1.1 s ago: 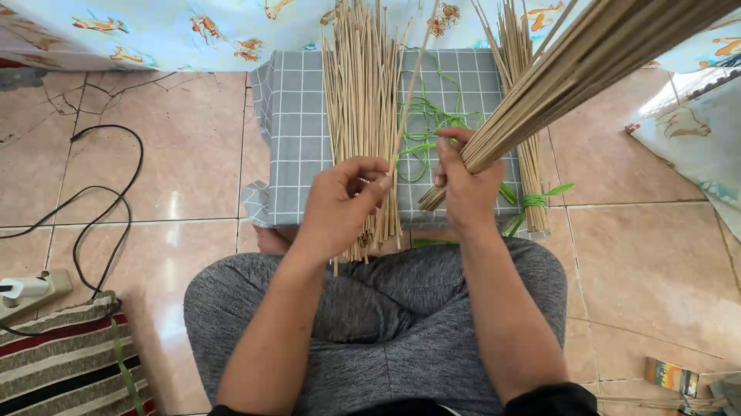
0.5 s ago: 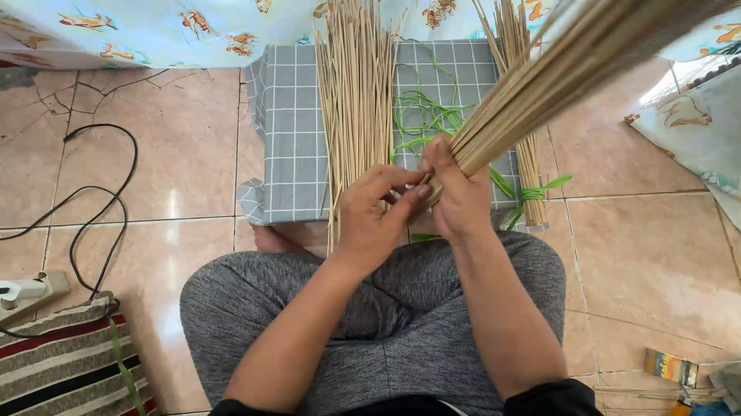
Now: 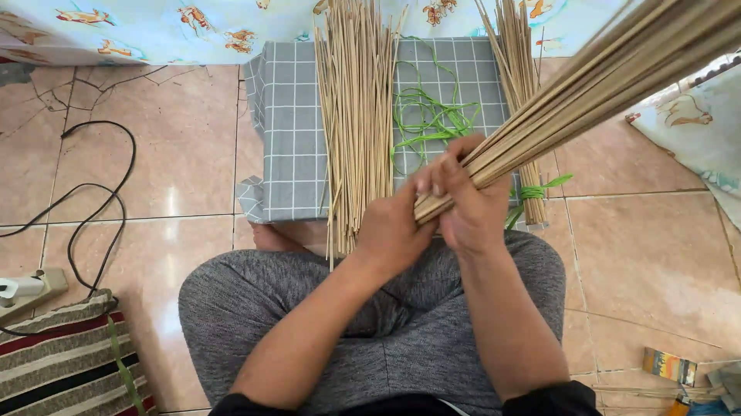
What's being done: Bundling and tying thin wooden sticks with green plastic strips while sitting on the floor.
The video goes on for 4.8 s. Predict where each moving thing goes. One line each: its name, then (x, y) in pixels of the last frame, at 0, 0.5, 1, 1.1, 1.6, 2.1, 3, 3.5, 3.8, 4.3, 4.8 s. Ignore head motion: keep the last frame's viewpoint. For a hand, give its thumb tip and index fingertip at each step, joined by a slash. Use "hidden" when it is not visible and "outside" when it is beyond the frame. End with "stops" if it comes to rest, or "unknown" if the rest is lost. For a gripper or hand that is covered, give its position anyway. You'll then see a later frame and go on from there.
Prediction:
bundle of thin wooden sticks: (573, 102) (591, 155) (516, 79) (537, 89) (549, 99) (567, 108) (459, 104) (455, 116) (546, 116) (516, 109) (241, 123)
left hand: (436, 219)/(423, 190) (458, 227)/(443, 175) (419, 218)/(411, 156) (417, 215)/(412, 150) (427, 228)/(399, 136) (432, 225)/(425, 214) (409, 200)/(404, 193) (442, 231)/(437, 250) (437, 231)/(437, 228) (460, 255)/(425, 259) (319, 150)/(352, 193)
right hand: (450, 155)/(448, 160) (463, 163)/(455, 150) (424, 133)/(426, 132) (432, 127)/(433, 127) (428, 141)/(423, 134) (493, 125)/(480, 108) (441, 159)/(478, 103) (480, 165)/(452, 114) (419, 207)/(421, 131) (405, 185)/(404, 150) (393, 230)/(393, 190)

